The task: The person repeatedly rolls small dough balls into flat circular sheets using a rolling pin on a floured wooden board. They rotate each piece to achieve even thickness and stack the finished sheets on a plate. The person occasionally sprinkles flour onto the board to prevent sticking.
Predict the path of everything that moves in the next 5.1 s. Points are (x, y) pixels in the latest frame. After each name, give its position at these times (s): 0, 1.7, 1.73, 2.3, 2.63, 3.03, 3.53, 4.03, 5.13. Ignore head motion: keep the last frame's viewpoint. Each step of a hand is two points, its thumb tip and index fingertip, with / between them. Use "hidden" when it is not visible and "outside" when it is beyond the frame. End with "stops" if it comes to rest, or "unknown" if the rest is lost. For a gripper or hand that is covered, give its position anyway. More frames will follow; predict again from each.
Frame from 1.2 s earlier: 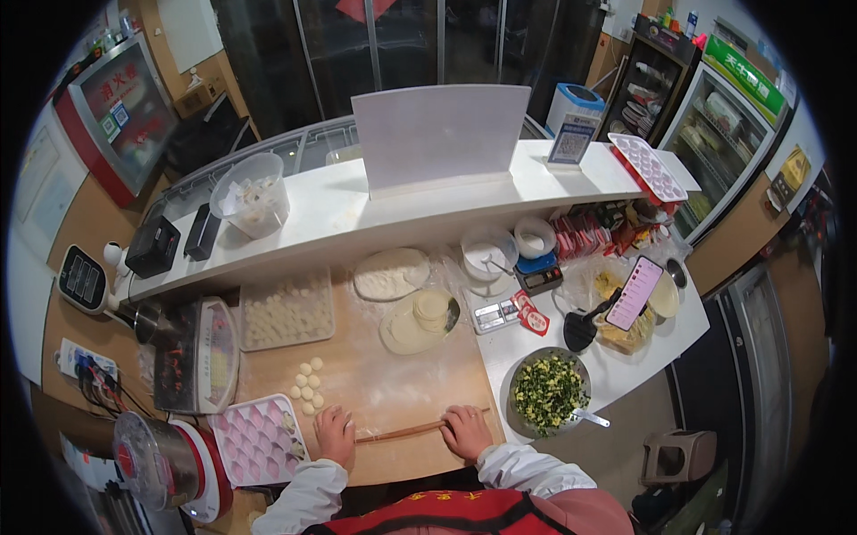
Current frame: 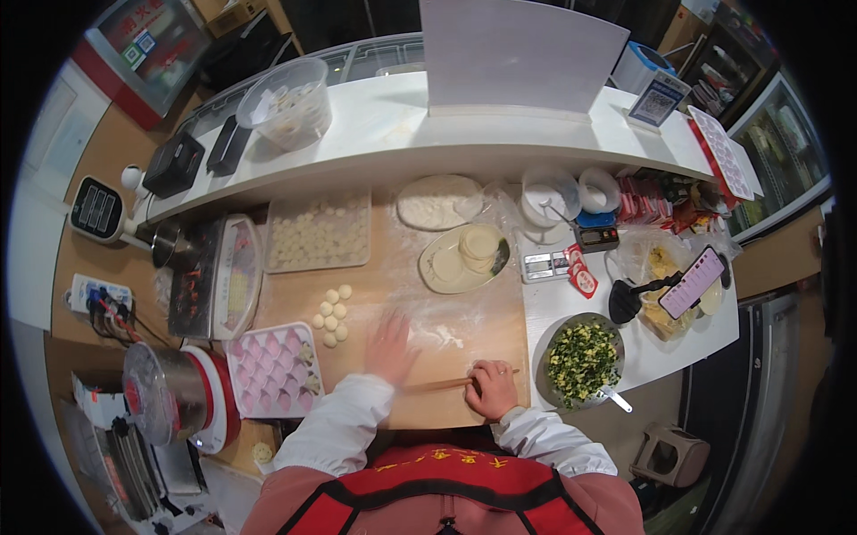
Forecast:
wooden rolling pin: (442, 384) (464, 344) (464, 342) (455, 371) (457, 366) (455, 366) (456, 371) (457, 351) (456, 371)
small dough piece: hidden hidden hidden (459, 365) (455, 362) (455, 362) (456, 364) (447, 354) (425, 351)
left hand: (415, 349)/(404, 317) (457, 357)/(449, 356) (456, 355)/(448, 355) (457, 359)/(450, 359) (455, 359)/(448, 361) (452, 360)/(447, 361) (447, 358)/(441, 361) (440, 354)/(434, 349) (421, 344)/(418, 342)
right hand: (469, 387)/(472, 375) (484, 337)/(486, 325) (485, 335)/(487, 324) (481, 342)/(483, 329) (483, 341)/(484, 327) (481, 340)/(484, 324) (481, 341)/(480, 327) (478, 335)/(479, 321) (471, 376)/(477, 365)

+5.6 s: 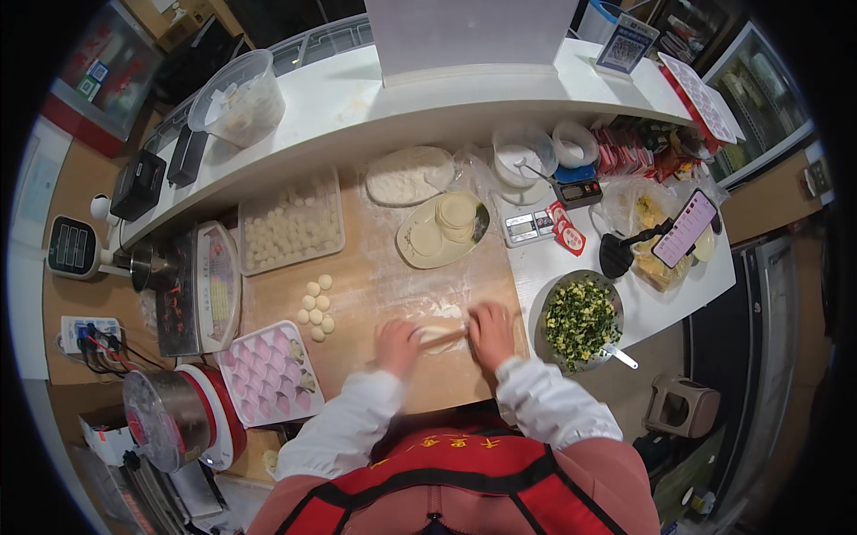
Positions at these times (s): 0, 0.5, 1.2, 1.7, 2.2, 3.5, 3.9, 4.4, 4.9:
small dough piece: (439, 338) (424, 346) (429, 338) (429, 271) (426, 238) stops
small dough piece: (328, 324) (328, 324) (328, 324) (328, 324) hidden (443, 322) (452, 328) (451, 332) (451, 336)
left hand: (422, 331)/(418, 327) (414, 336)/(409, 333) (417, 338)/(414, 335) (398, 292)/(391, 277) (372, 338)/(367, 323) (449, 321)/(441, 318) (451, 326)/(442, 327) stops
right hand: (469, 324)/(472, 312) (478, 325)/(480, 314) (454, 346)/(460, 333) (465, 354)/(469, 341) (465, 355)/(468, 340) (475, 302)/(479, 290) (476, 306)/(476, 291) (478, 306)/(478, 291) (476, 313)/(474, 299)

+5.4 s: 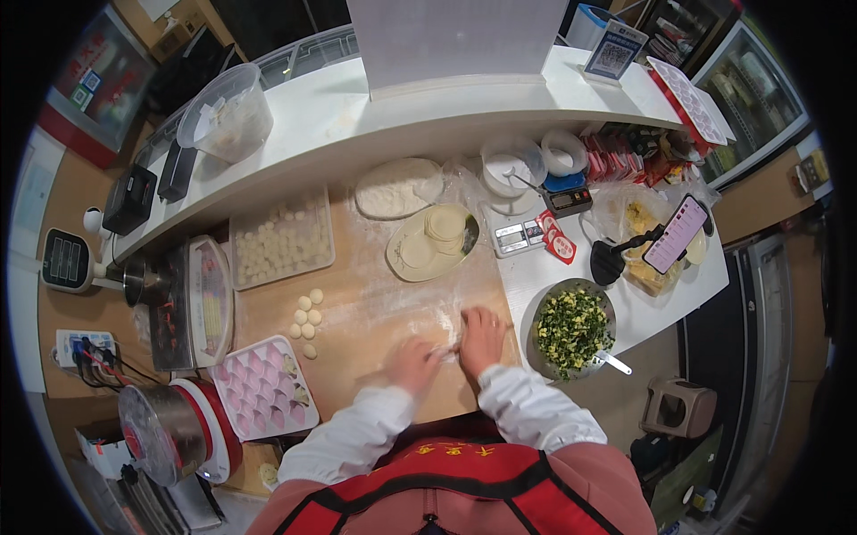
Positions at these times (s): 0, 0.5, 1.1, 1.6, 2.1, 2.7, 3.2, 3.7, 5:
wooden rolling pin: (439, 354) (438, 333) (441, 360) (438, 342) (435, 324) (441, 332) (440, 339) (437, 360) (430, 353)
small dough piece: (443, 352) (440, 336) (431, 353) (426, 348) (412, 334) (439, 347) (434, 347) (417, 357) (417, 351)
left hand: (439, 346)/(431, 348) (435, 343)/(427, 345) (429, 346)/(422, 348) (420, 339)/(412, 339) (410, 333)/(403, 331) (433, 339)/(427, 336) (421, 342)/(416, 340) (409, 351)/(402, 350) (411, 352)/(409, 348)
right hand: (466, 321)/(464, 306) (467, 317)/(465, 303) (461, 323)/(458, 308) (463, 315)/(461, 299) (462, 292)/(465, 282) (457, 309)/(460, 302) (470, 315)/(468, 302) (476, 328)/(473, 315) (457, 351)/(463, 337)

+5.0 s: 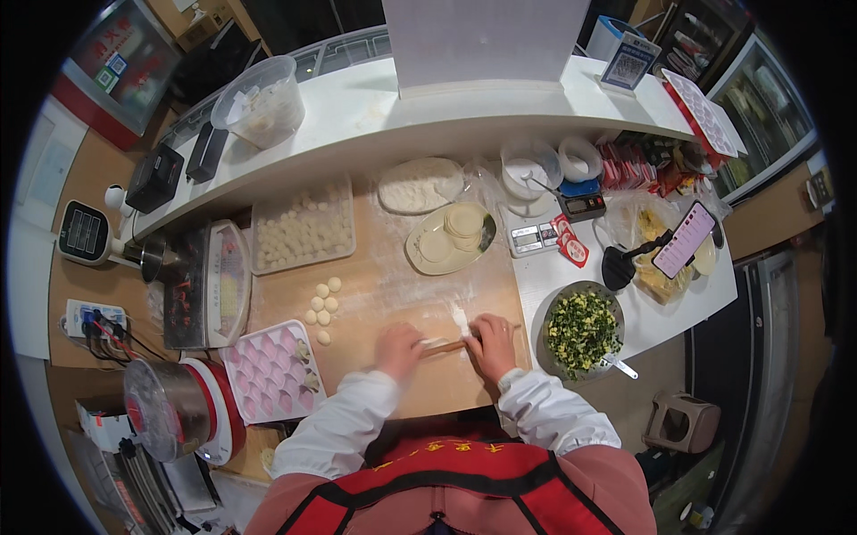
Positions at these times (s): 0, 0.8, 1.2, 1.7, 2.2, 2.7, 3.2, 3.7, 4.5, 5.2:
wooden rolling pin: (442, 348) (442, 360) (446, 361) (442, 359) (445, 341) (446, 340) (451, 326) (451, 347) (452, 352) (450, 334)
small dough piece: (430, 344) (435, 245) stops
small dough piece: (333, 284) hidden hidden (385, 329) (448, 328) (452, 331) (456, 319) (453, 329) (448, 346) (445, 335)
left hand: (423, 346)/(421, 342) (373, 324)/(373, 314) (411, 316)/(390, 285) (384, 326)/(380, 313) (456, 326)/(450, 317) (456, 330)/(447, 328) (454, 336)/(445, 336) (450, 335)/(442, 336) (449, 341)/(442, 342) (443, 340)/(436, 341)
right hand: (468, 347)/(475, 334) (473, 363)/(476, 351) (473, 365)/(476, 352) (472, 363)/(475, 350) (476, 336)/(485, 322) (482, 312)/(482, 300) (482, 310)/(483, 297) (480, 320)/(479, 305) (477, 321)/(474, 306) (476, 315)/(476, 299)

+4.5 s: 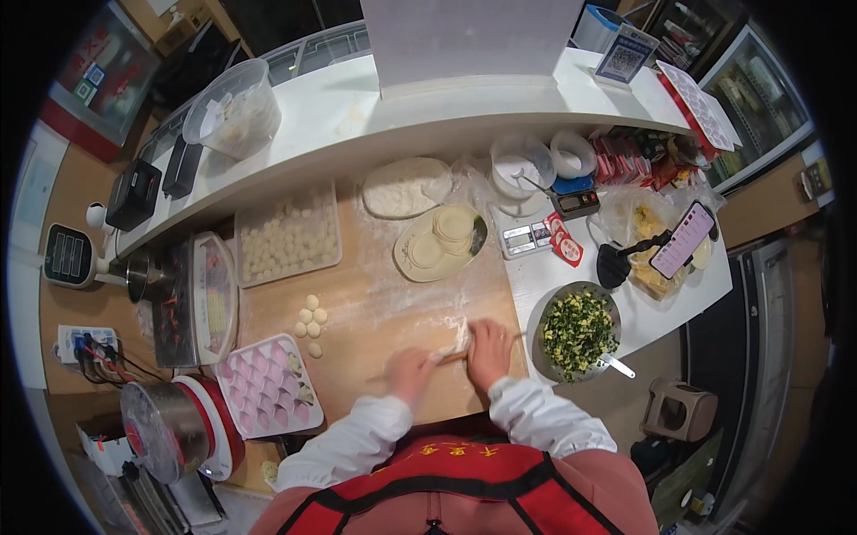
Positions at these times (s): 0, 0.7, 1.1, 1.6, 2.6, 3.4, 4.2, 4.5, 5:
wooden rolling pin: (446, 357) (443, 339) (444, 345) (445, 357) (445, 369) (440, 367) (435, 341) (437, 367) (436, 364)
small dough piece: (442, 353) (438, 342) (429, 347) (419, 353) (433, 362) (419, 363) (430, 351) (420, 358) (430, 306)
left hand: (443, 347)/(436, 348) (436, 345)/(429, 346) (426, 345)/(421, 341) (413, 341)/(405, 343) (424, 345)/(419, 344) (407, 351)/(402, 349) (420, 341)/(416, 340) (406, 348)/(403, 346) (409, 307)/(406, 298)
right hand: (470, 324)/(467, 310) (469, 319)/(468, 303) (466, 318)/(466, 304) (467, 323)/(466, 307) (470, 329)/(470, 320) (478, 333)/(475, 319) (444, 334)/(451, 321) (456, 357)/(463, 341) (463, 363)/(469, 351)

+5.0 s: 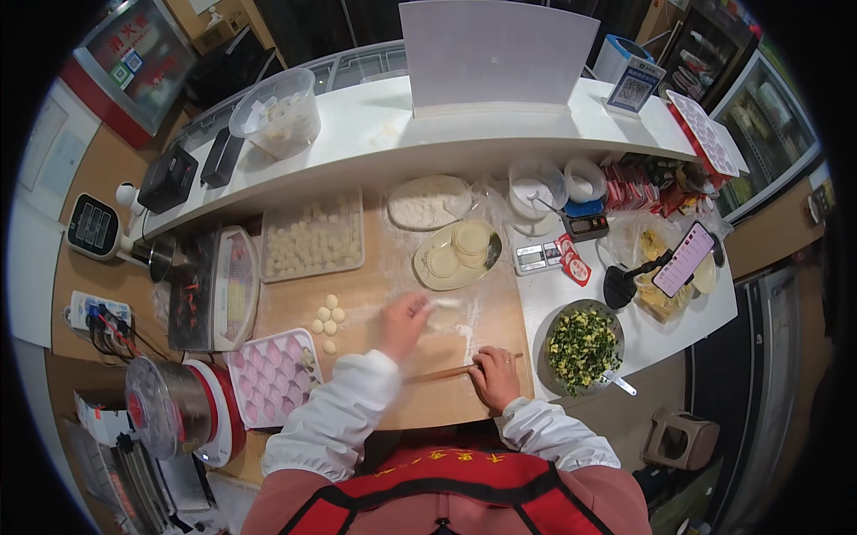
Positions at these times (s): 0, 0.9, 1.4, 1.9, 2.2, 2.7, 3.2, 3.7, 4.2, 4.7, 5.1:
wooden rolling pin: (445, 372) (441, 369) (444, 371) (442, 368) (444, 361) (447, 348) (447, 367) (449, 359) (452, 345) (451, 361) (451, 365)
small dough piece: (443, 314) (442, 263) stops
small dough piece: (331, 301) (331, 301) (331, 301) (331, 301) (373, 316) (452, 339) (458, 359) (460, 352) (454, 342) (449, 356) (444, 360)
left hand: (424, 313)/(422, 305) (368, 325)/(364, 310) (421, 323)/(399, 292) (382, 320)/(379, 306) (445, 327)/(440, 313) (457, 344)/(446, 344) (459, 348)/(450, 350) (459, 350)/(449, 350) (454, 352)/(444, 353) (448, 356)/(441, 356) (442, 356)/(434, 360)
right hand: (471, 373)/(477, 361) (472, 373)/(476, 361) (473, 374)/(476, 361) (472, 372)/(474, 361) (472, 369)/(477, 357) (488, 327)/(488, 317) (484, 333)/(485, 319) (483, 332)/(484, 318) (485, 328)/(483, 313) (479, 336)/(479, 321) (478, 335)/(476, 320)

